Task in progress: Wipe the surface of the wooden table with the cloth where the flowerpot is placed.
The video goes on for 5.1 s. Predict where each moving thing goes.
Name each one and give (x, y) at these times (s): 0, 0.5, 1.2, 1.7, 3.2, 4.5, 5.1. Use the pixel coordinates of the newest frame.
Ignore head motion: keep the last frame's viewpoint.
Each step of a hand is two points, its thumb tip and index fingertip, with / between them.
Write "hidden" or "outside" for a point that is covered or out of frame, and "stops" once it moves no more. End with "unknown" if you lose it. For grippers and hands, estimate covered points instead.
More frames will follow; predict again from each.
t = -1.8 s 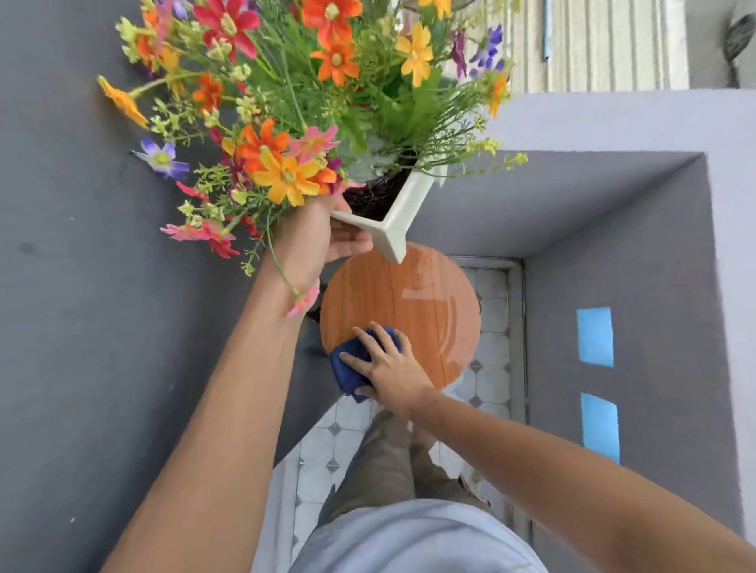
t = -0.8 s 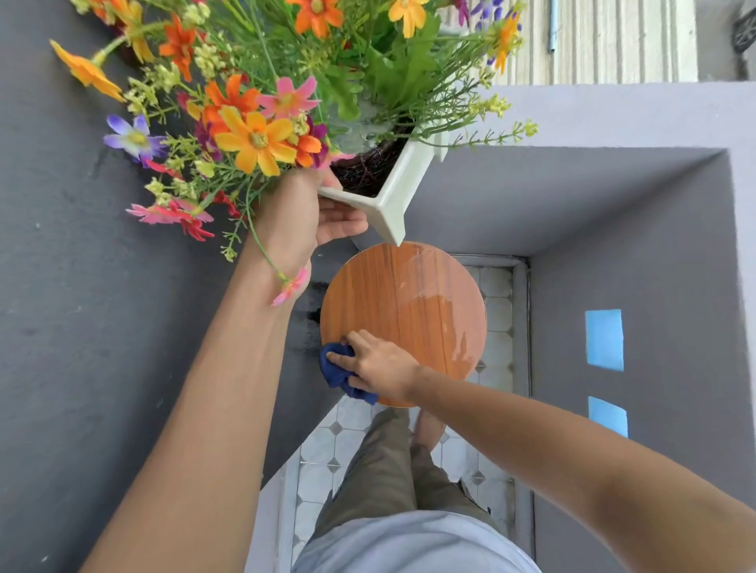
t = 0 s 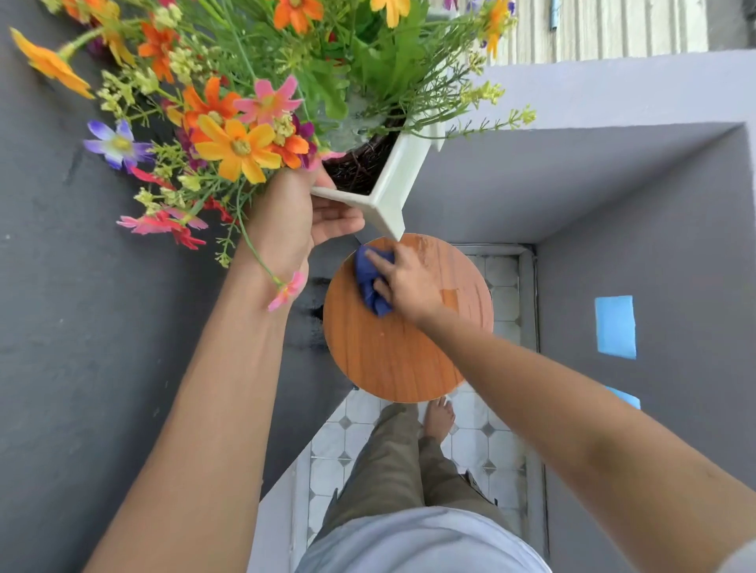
white flowerpot with colorful flowers: (313, 112) (314, 115) (337, 130) (335, 126) (313, 128) (330, 167) (389, 280)
dark blue cloth: (376, 279) (370, 376) (419, 374) (423, 406) (432, 253) (396, 381) (465, 384)
left hand: (325, 175)/(330, 190) (331, 181)/(340, 200) (356, 206)/(365, 222) (362, 213)/(372, 227) (326, 195)/(333, 214) (342, 244)/(354, 257) (398, 357)/(417, 368)
right hand: (382, 278)/(374, 254) (377, 381)/(359, 356) (426, 377)/(415, 349) (429, 414)/(413, 385) (437, 254)/(442, 228) (402, 385)/(386, 358) (470, 389)/(474, 356)

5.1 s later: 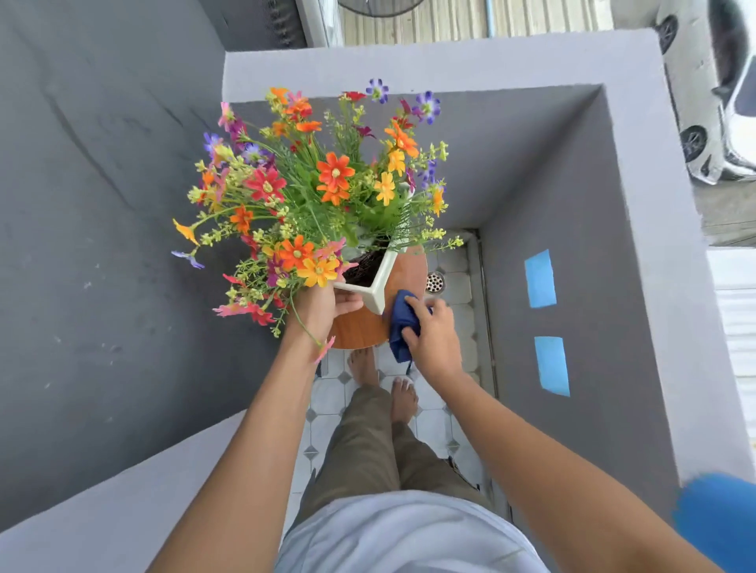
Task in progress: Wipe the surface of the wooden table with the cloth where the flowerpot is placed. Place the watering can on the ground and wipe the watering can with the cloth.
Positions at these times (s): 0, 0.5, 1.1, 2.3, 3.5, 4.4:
white flowerpot with colorful flowers: (328, 230) (334, 262) (334, 256) (334, 256) (334, 256) hidden
dark blue cloth: (404, 325) (397, 354) (475, 410) outside (500, 358) (465, 333)
blue plastic watering can: (721, 523) (721, 523) (721, 523) outside (446, 317) (435, 305)
left hand: (329, 277)/(344, 281) (369, 325)/(386, 322) (447, 395)/(424, 370) outside (462, 314)/(456, 323) (447, 298)/(443, 309)
right hand: (408, 328)/(410, 299) (402, 358)/(399, 321) (486, 410)/(494, 374) outside (511, 353)/(518, 344) (469, 335)/(467, 330)

